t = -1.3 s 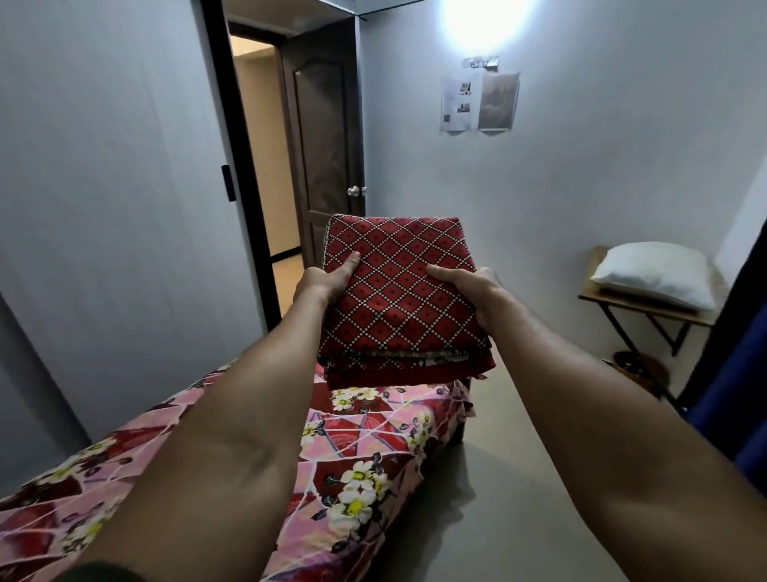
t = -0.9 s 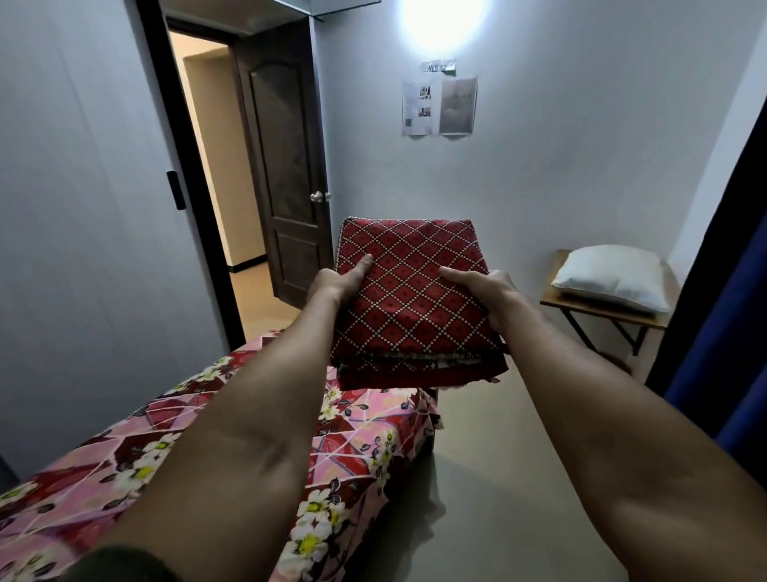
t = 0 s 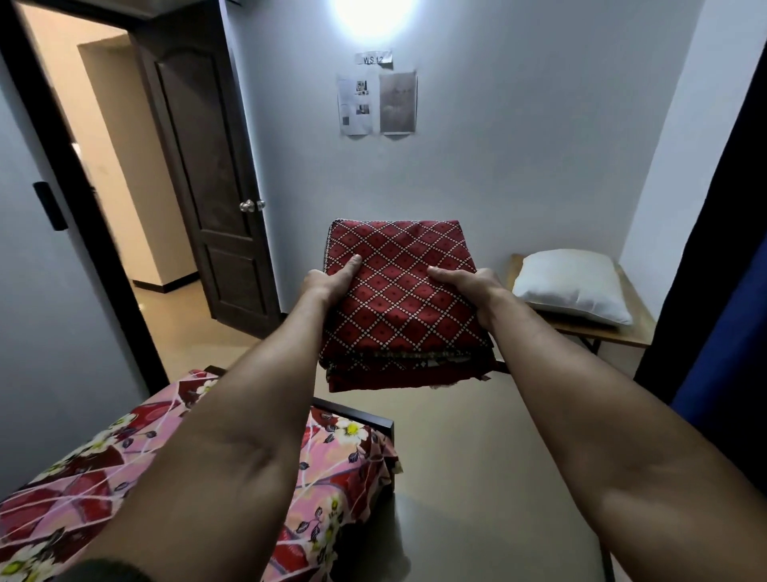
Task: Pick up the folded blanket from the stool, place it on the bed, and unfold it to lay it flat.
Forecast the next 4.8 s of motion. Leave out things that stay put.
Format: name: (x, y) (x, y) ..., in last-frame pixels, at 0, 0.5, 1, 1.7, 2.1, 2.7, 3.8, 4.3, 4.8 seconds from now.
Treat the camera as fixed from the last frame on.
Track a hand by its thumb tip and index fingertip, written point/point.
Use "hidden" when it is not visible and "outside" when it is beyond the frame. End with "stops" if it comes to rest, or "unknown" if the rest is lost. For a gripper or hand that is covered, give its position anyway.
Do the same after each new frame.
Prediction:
red patterned blanket: (404, 304) (411, 256) (432, 237) (418, 221) (391, 213) (353, 207) (316, 199) (286, 203) (238, 209)
left hand: (361, 253)/(335, 282) (380, 214)/(359, 243) (406, 205)/(385, 229) (392, 195)/(373, 217) (368, 188)/(349, 209) (331, 185)/(316, 204) (299, 181)/(291, 198) (270, 184)/(258, 206) (219, 189)/(207, 213)
right hand: (423, 270)/(444, 279) (427, 229)/(443, 239) (445, 212)/(455, 222) (430, 198)/(435, 207) (400, 191)/(406, 198) (360, 187)/(365, 195) (320, 183)/(318, 189) (289, 188)/(288, 193) (239, 191)/(237, 197)

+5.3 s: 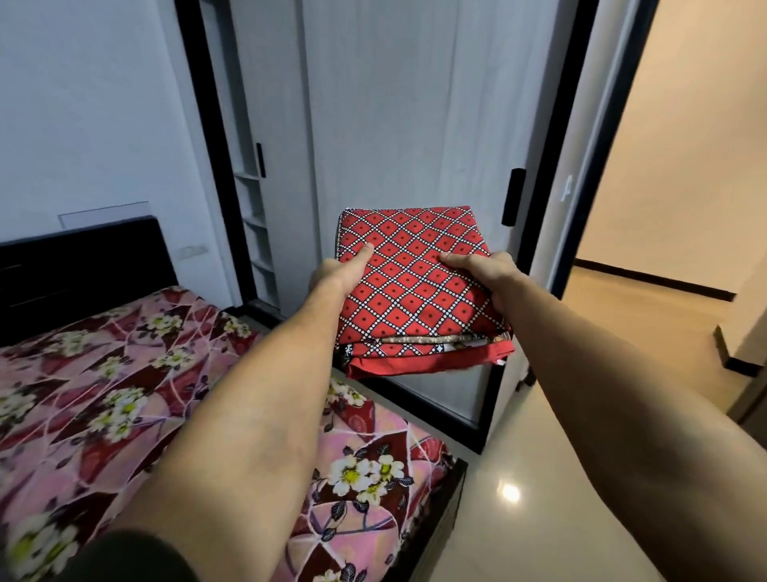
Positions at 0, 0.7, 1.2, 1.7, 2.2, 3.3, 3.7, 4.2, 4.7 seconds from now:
red patterned blanket: (418, 290) (329, 288) (285, 329) (257, 364) (256, 408) (291, 490) (302, 492) stops
left hand: (374, 239)/(359, 270) (287, 250)/(266, 286) (235, 301)/(201, 343) (197, 341)/(171, 381) (201, 388)/(179, 432) (246, 488)/(240, 524) (262, 494)/(256, 525) (269, 503)/(263, 532) (270, 499)/(243, 526)
right hand: (437, 257)/(462, 265) (342, 259)/(352, 261) (296, 295)/(313, 291) (264, 333)/(278, 327) (264, 378)/(277, 372) (298, 467)/(306, 460) (308, 469)/(315, 462) (312, 476)/(321, 469) (316, 460)/(329, 453)

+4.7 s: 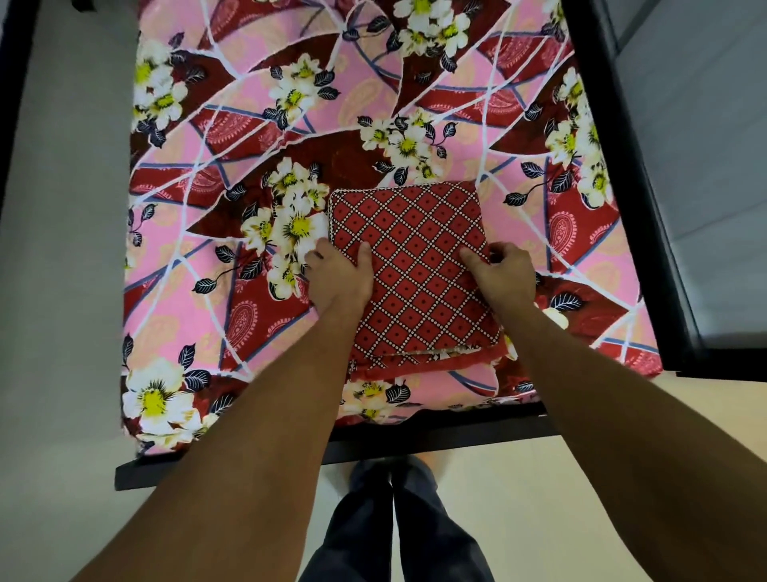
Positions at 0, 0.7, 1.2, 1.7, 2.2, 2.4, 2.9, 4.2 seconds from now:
red patterned blanket: (415, 276) (416, 279) (389, 276) (301, 305) (308, 302) (313, 301) (318, 297) (318, 286)
left hand: (365, 243)/(322, 244) (349, 275)/(327, 255) (328, 318)/(326, 307) (284, 385)/(268, 399) (250, 349)/(237, 335) (227, 330)/(196, 318) (186, 319)/(153, 333) (186, 199)/(169, 175)
right hand: (459, 244)/(486, 245) (465, 274)/(487, 281) (406, 265)/(416, 244) (278, 303)/(286, 286) (410, 337)/(452, 320) (423, 324)/(469, 312) (436, 310)/(470, 310) (353, 337)/(369, 273)

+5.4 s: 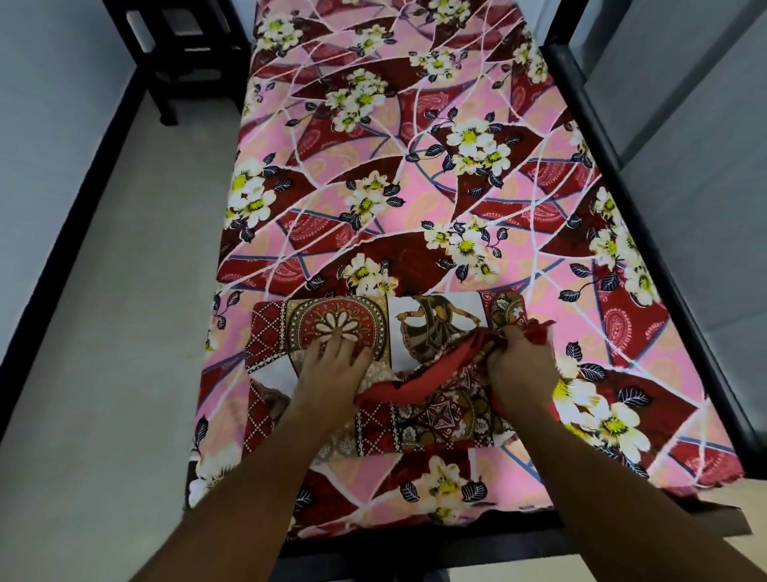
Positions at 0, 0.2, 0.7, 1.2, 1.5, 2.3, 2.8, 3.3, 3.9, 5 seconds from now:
red patterned blanket: (393, 374) (393, 374) (399, 373) (398, 299) (387, 312) (385, 325) (391, 327) (393, 329) (390, 341) (349, 325)
left hand: (366, 398)/(364, 344) (354, 365)/(347, 337) (345, 345)/(329, 342) (328, 150)/(317, 130) (339, 230)/(323, 197) (457, 436)/(451, 388) (461, 444)/(465, 397) (457, 432)/(461, 404) (467, 397)/(418, 344) (150, 352)/(124, 348)
right hand: (500, 343)/(504, 335) (465, 369)/(476, 321) (463, 371)/(458, 342) (458, 185)/(467, 143) (440, 232)/(447, 197) (520, 418)/(543, 412) (522, 427)/(539, 433) (525, 422)/(528, 434) (458, 345)/(456, 350) (442, 356)/(463, 345)

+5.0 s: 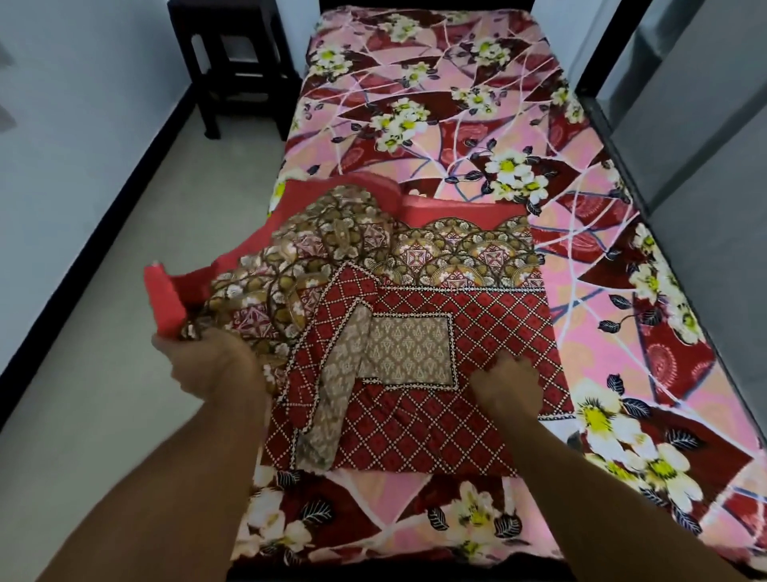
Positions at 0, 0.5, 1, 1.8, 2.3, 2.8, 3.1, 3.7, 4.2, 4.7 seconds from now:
red patterned blanket: (389, 330) (389, 331) (402, 329) (540, 343) (511, 333) (445, 338) (446, 336) (453, 335) (489, 340) (499, 339)
right hand: (479, 374)/(500, 365) (519, 369)/(563, 370) (546, 345)/(554, 346) (742, 393)/outside (623, 365)/(670, 351) (476, 335)/(494, 317) (485, 352)/(498, 344) (734, 416)/outside outside (723, 334)/(727, 325)

